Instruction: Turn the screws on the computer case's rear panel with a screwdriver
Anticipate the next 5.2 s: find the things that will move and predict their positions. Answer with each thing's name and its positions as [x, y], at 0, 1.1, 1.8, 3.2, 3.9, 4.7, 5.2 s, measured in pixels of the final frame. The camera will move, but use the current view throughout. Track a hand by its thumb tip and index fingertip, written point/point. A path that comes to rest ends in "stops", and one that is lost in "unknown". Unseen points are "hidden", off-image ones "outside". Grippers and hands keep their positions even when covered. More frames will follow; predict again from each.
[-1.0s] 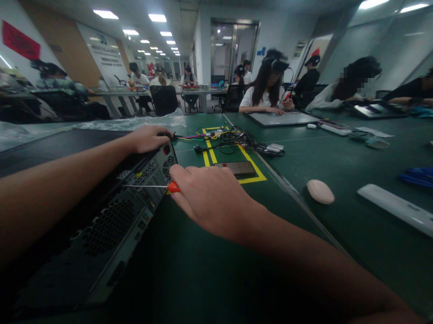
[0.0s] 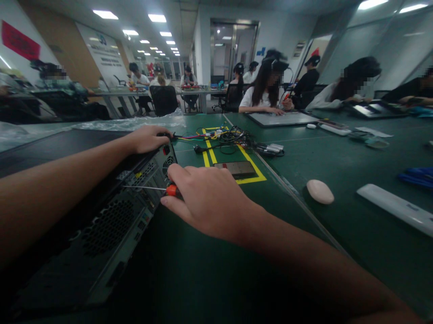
right hand: [164, 196]/[175, 183] [168, 190]/[180, 191] [180, 187]/[173, 181] [168, 191]/[177, 193] [178, 188]/[166, 177] [167, 190]/[178, 193] [181, 184]/[169, 175]

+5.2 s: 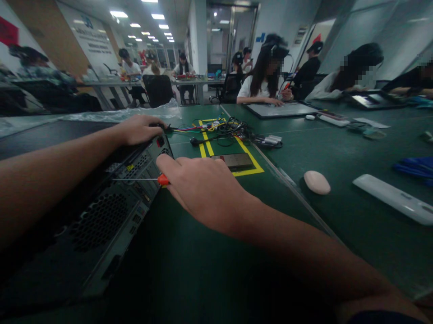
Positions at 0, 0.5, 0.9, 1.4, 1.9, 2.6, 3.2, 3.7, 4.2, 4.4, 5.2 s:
right hand: [174, 177]/[162, 168] [173, 180]/[168, 174] [170, 182]/[171, 178] [168, 181]/[172, 183] [164, 183]/[169, 182] [172, 184]/[164, 177] [170, 183]/[166, 176] [163, 182]/[170, 184] [166, 183]/[160, 171] [171, 177]/[164, 175] [169, 179]/[172, 179]

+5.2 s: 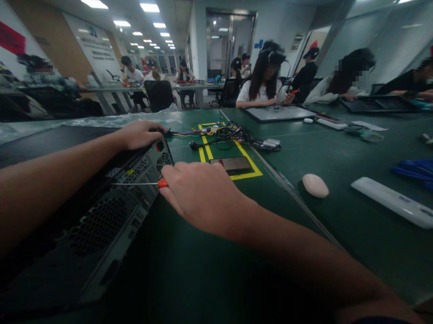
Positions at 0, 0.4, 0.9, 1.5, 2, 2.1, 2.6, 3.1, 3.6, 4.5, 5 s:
right hand: [167, 183]/[170, 182] [158, 186]/[170, 192] [169, 185]/[164, 180] [159, 193]/[168, 188] [159, 192]/[158, 177] [169, 183]/[159, 175] [167, 182]/[164, 178] [157, 189]/[169, 185] [171, 182]/[164, 174] [167, 184]/[169, 184] [159, 188]/[168, 193]

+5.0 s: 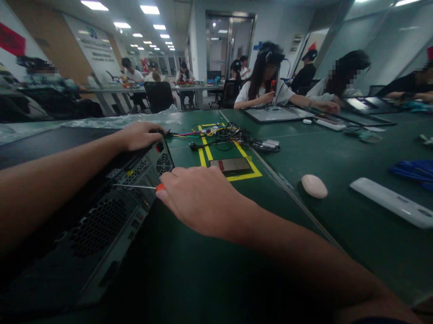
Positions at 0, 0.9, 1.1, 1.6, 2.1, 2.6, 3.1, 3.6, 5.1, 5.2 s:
right hand: [159, 188]/[168, 194] [165, 186]/[164, 184] [161, 188]/[166, 186] [159, 194]/[162, 178] [167, 182]/[162, 174] [161, 186]/[171, 185] [171, 185]/[164, 179] [169, 186]/[166, 180] [169, 185]/[169, 183] [167, 186]/[171, 186]

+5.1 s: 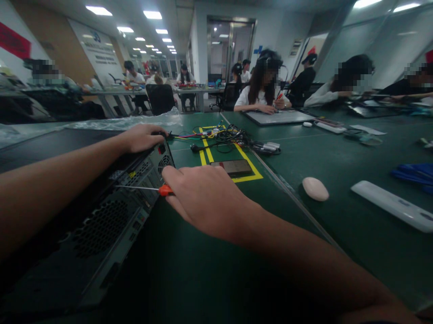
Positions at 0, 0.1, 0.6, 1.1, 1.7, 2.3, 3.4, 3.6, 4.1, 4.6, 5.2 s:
right hand: [171, 186]/[171, 185] [170, 188]/[173, 188] [166, 193]/[166, 179] [173, 184]/[169, 179] [170, 186]/[172, 183] [169, 186]/[175, 187] [170, 188]/[167, 180] [170, 188]/[168, 181] [168, 190]/[169, 185] [160, 192]/[173, 192] [171, 186]/[161, 175]

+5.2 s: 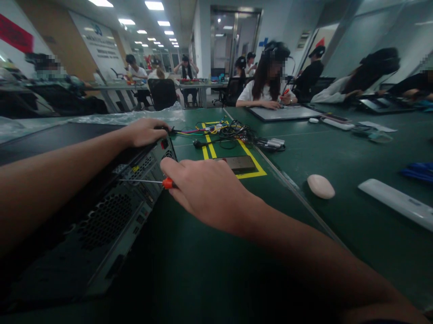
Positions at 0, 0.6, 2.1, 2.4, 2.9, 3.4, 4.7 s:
right hand: [174, 180]/[164, 170] [173, 180]/[167, 172] [169, 185]/[170, 177] [167, 184]/[177, 184] [177, 180]/[167, 169] [175, 179]/[169, 171] [173, 179]/[173, 174]

